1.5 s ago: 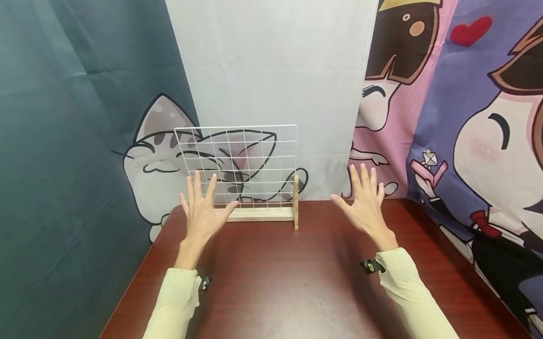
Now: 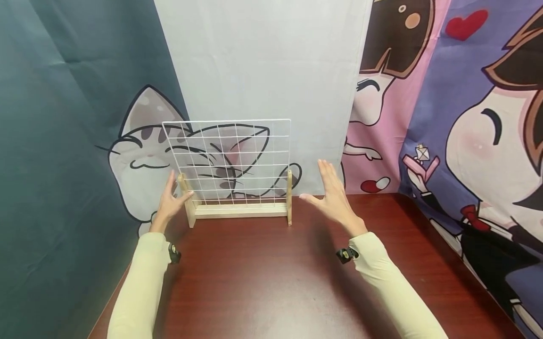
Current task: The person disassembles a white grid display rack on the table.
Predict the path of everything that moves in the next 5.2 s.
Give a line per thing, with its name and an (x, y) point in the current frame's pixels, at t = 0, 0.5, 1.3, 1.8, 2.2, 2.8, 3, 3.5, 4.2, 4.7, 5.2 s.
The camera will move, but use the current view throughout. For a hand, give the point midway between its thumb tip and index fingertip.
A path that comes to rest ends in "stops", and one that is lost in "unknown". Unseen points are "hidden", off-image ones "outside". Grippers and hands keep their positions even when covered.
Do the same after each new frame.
right hand: (310, 178) (279, 171) (241, 166) (239, 163) (239, 162) (238, 161) (238, 159) stops

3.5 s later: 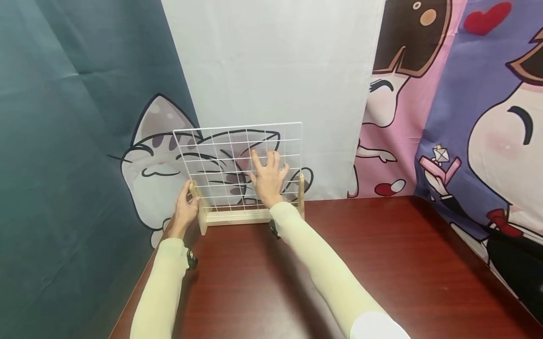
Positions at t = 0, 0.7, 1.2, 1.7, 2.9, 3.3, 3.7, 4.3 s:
white wire grid panel: (243, 170) (243, 170) (244, 172) (244, 170) (245, 166) (242, 151) (240, 139) (245, 113)
right hand: (249, 160) (250, 161) (250, 160) (250, 160) (254, 155) (251, 139) (249, 125) (254, 98)

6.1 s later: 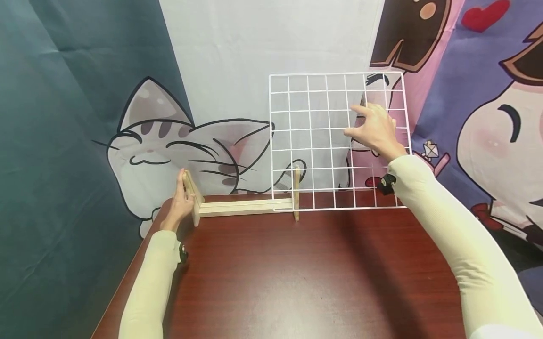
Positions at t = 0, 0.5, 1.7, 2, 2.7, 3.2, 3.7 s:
white wire grid panel: hidden (365, 169) (369, 213) (365, 221) (364, 233) stops

